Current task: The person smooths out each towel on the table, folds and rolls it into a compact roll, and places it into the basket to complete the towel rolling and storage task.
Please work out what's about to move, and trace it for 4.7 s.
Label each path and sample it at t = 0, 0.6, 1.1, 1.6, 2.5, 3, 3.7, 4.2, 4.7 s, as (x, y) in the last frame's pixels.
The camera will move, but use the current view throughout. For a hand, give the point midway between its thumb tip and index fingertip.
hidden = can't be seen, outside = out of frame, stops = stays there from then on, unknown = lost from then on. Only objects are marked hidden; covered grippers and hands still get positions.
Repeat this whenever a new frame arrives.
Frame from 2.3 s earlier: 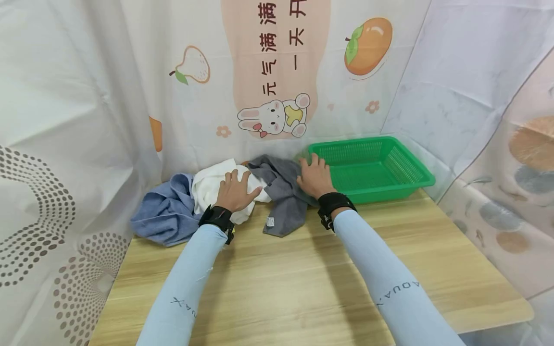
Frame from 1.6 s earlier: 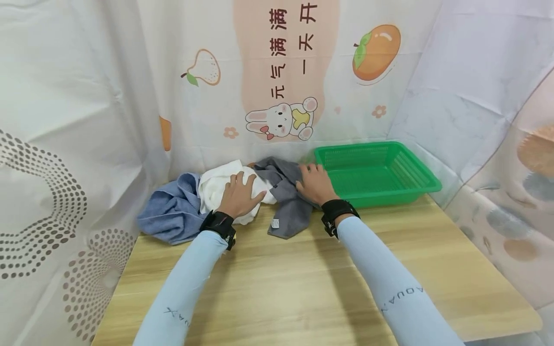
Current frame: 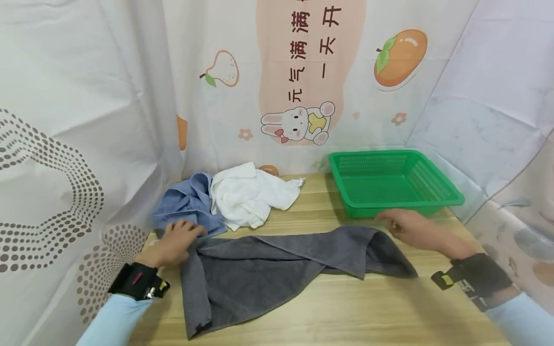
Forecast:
dark gray towel: (281, 261) (270, 265) (296, 265) (315, 262) (325, 238) (312, 266) (299, 270) (300, 273) (294, 271)
left hand: (198, 243) (230, 284) (207, 262) (219, 242) (118, 185) (139, 199) (170, 274) (184, 272) (185, 256)
right hand: (386, 228) (356, 251) (373, 237) (411, 197) (494, 191) (457, 193) (432, 279) (419, 287) (396, 262)

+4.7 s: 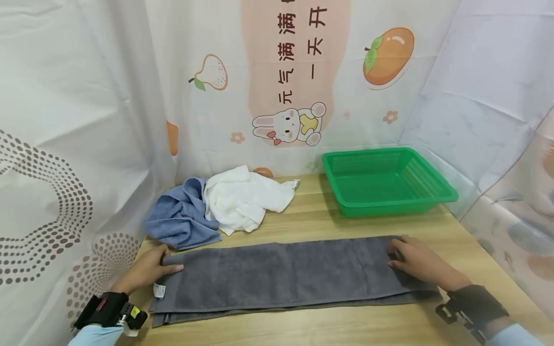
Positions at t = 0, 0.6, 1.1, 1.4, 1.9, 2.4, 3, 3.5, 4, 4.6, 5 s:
dark gray towel: (290, 276) (326, 267) (316, 272) (311, 264) (310, 277) (302, 276) (316, 257) (315, 257) (312, 258) (312, 256) (313, 251)
left hand: (178, 266) (260, 230) (269, 256) (262, 265) (256, 272) (260, 278) (324, 294) (324, 301) (300, 326) (300, 319) (301, 300)
right hand: (393, 261) (260, 252) (294, 229) (335, 214) (361, 234) (335, 248) (291, 220) (291, 226) (342, 324) (344, 307) (345, 302)

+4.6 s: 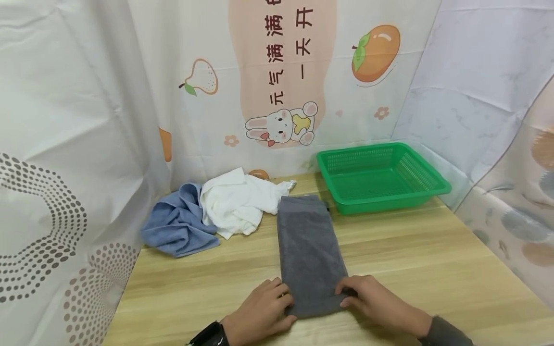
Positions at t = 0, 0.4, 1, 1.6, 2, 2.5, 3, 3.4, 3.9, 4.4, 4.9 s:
dark gray towel: (310, 255) (310, 250) (311, 250) (311, 245) (311, 245) (310, 243) (311, 241) (312, 240) (309, 238) (303, 243) (303, 244)
left hand: (301, 317) (301, 299) (299, 308) (298, 288) (300, 280) (302, 283) (300, 267) (299, 267) (298, 266) (295, 266) (294, 263)
right hand: (343, 303) (344, 298) (346, 296) (342, 280) (343, 285) (343, 279) (341, 268) (339, 270) (340, 267) (335, 261) (331, 256)

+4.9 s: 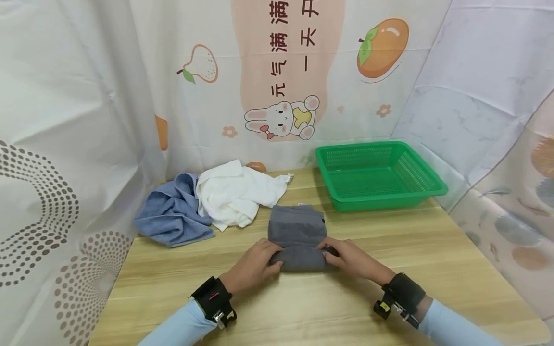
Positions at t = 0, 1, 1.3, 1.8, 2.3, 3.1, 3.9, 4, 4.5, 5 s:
dark gray towel: (298, 240) (297, 242) (297, 242) (293, 238) (292, 240) (294, 252) (292, 248) (292, 247) (289, 245) (294, 250)
left hand: (288, 259) (286, 265) (285, 254) (284, 242) (285, 251) (287, 264) (293, 259) (293, 258) (293, 249) (296, 255)
right hand: (325, 254) (323, 266) (322, 254) (319, 245) (321, 249) (319, 257) (306, 254) (305, 251) (302, 248) (304, 256)

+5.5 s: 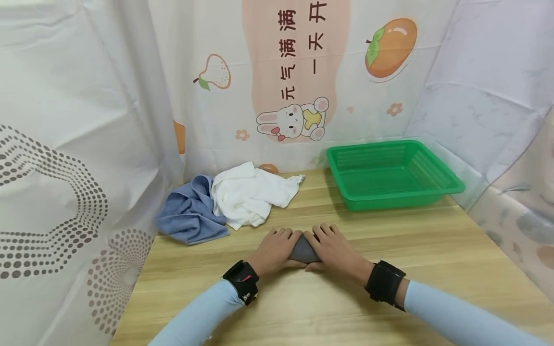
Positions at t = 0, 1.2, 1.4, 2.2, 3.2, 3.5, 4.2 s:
dark gray towel: (303, 249) (306, 247) (306, 244) (306, 244) (301, 231) (322, 198) (351, 161)
left hand: (309, 252) (310, 251) (312, 246) (307, 246) (293, 231) (295, 223) (356, 204)
right hand: (311, 255) (313, 258) (313, 251) (313, 246) (319, 232) (338, 205) (365, 170)

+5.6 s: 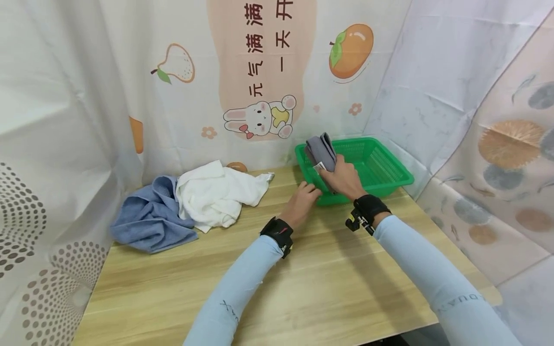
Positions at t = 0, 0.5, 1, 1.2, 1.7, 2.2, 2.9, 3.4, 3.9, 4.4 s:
dark gray towel: (322, 154) (321, 154) (324, 152) (324, 153) (324, 154) (322, 156) (319, 159) (318, 162) (318, 165) (316, 167)
right hand: (334, 162) (335, 162) (337, 159) (337, 159) (338, 160) (335, 163) (331, 169) (332, 172) (330, 175) (329, 175)

